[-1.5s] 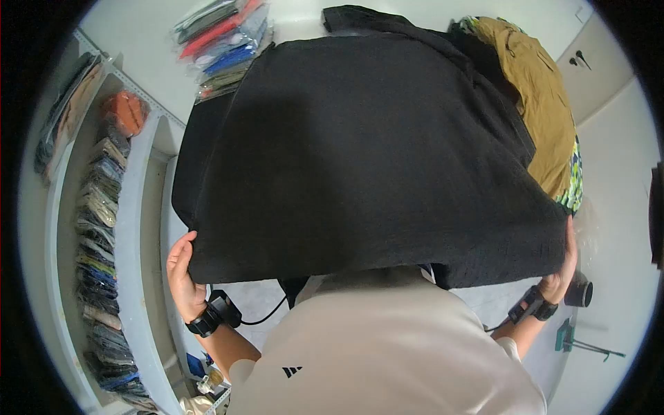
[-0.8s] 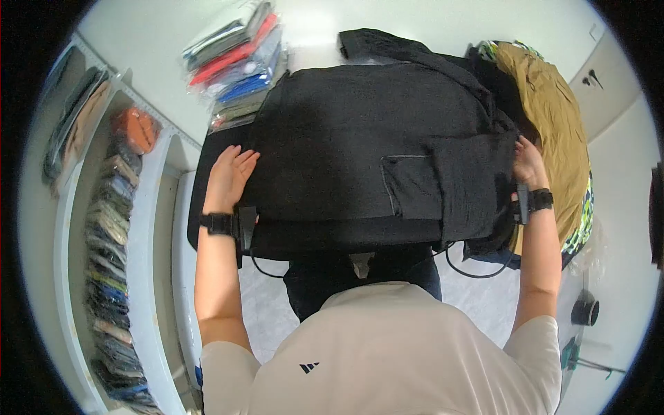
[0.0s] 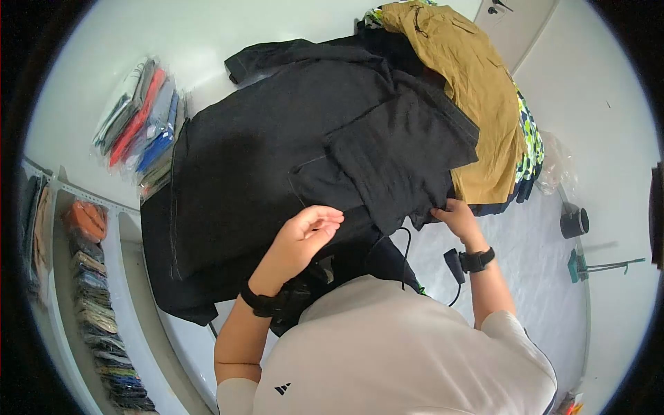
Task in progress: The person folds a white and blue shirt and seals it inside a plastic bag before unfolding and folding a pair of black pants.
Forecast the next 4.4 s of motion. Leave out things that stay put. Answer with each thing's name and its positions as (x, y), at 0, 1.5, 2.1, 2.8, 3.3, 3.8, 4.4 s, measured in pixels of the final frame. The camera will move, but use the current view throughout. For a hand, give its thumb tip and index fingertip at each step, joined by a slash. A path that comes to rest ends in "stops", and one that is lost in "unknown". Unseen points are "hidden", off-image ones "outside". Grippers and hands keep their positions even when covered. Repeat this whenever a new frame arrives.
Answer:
black long-sleeved shirt with pockets: (316, 156) (355, 124) (315, 132) (321, 130) (298, 149) (299, 148) (319, 141)
left hand: (332, 228)/(340, 217) (238, 79)/(271, 80) (271, 114)/(265, 83) (238, 114)/(227, 97) (172, 212)/(162, 194) (176, 234)/(170, 233) (176, 257)/(170, 269)
right hand: (435, 208)/(449, 203) (478, 134)/(480, 129) (409, 112)/(402, 99) (405, 170)/(417, 150) (402, 194)/(382, 169) unknown

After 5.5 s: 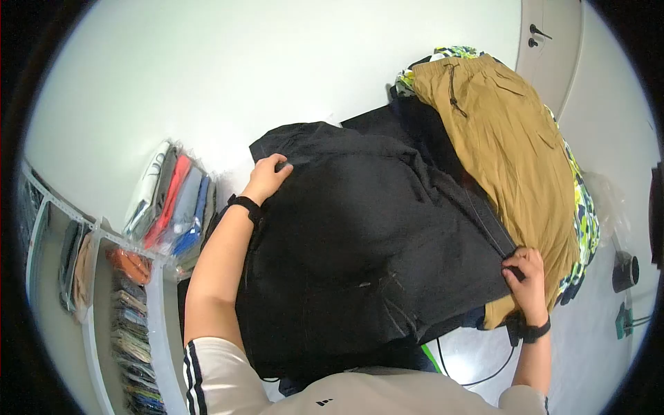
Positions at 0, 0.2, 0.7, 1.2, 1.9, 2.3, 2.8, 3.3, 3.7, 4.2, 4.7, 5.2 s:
black long-sleeved shirt with pockets: (358, 244) (365, 239) (359, 262) (345, 299) (338, 298) (312, 297) (293, 290) (290, 285) (297, 279) (320, 261) (307, 264) (317, 247)
left hand: (289, 172)/(283, 161) (295, 182)/(293, 164) (220, 156)/(225, 141) (197, 315)/(203, 306) (225, 355)/(228, 344) (200, 348)/(204, 337) (203, 340)/(201, 327) (184, 292)/(183, 289) (221, 319)/(211, 310) (178, 320)/(168, 304) (197, 223)/(199, 217) (221, 217)/(222, 216)
right hand: (506, 274)/(510, 265) (506, 273)/(509, 264) (509, 274)/(515, 256) (510, 275)/(512, 269) (511, 275)/(516, 271) (512, 276)/(516, 270) (516, 280)/(515, 267) (516, 281)/(512, 263) (516, 281)/(515, 270) (522, 287)/(517, 273) (382, 151)/(388, 140) (349, 143)/(354, 138)

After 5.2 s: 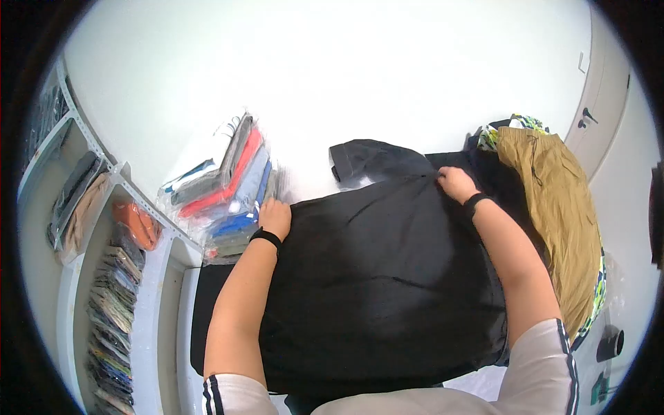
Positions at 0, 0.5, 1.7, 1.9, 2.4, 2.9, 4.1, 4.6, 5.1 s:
black long-sleeved shirt with pockets: (384, 270) (364, 292) (363, 325) (368, 318) (383, 333) (422, 327) (473, 336) (478, 366) (469, 375)
left hand: (283, 212)/(283, 210) (229, 230)/(232, 216) (245, 261)/(242, 269) (254, 262)/(247, 272) (243, 253)/(240, 252) (444, 268)/(454, 252) (220, 379)/(190, 354) unknown
right hand: (438, 179)/(440, 176) (535, 155)/(521, 152) (508, 338)/(506, 321) (510, 334)/(506, 319) (514, 330)/(513, 318) (528, 336)/(521, 322) (543, 247)/(535, 243) (546, 241)/(541, 238) (547, 243)/(541, 242)

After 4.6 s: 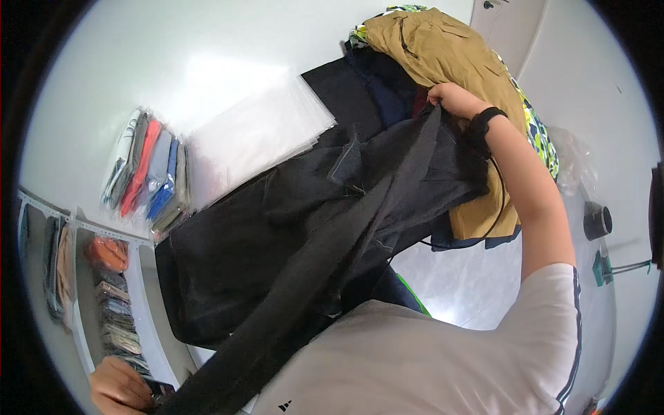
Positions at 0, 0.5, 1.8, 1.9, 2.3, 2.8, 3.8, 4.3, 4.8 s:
black long-sleeved shirt with pockets: (322, 228) (312, 240) (316, 240) (316, 240) (316, 235) (315, 232) (287, 237) (303, 222) (306, 219)
left hand: outside outside (147, 401)/(124, 378) (143, 397)/(122, 371) (137, 364)/(134, 362) (138, 364)/(128, 335) (166, 288)/(166, 277) (179, 232)/(176, 232) (179, 241)/(170, 239)
right hand: (442, 104)/(435, 103) (443, 105)/(435, 105) (443, 122)/(430, 121) (446, 115)/(437, 112) (439, 105)/(428, 102) (439, 114)/(424, 109) (444, 116)/(432, 110) (430, 109)/(434, 107) (421, 114)/(419, 102)

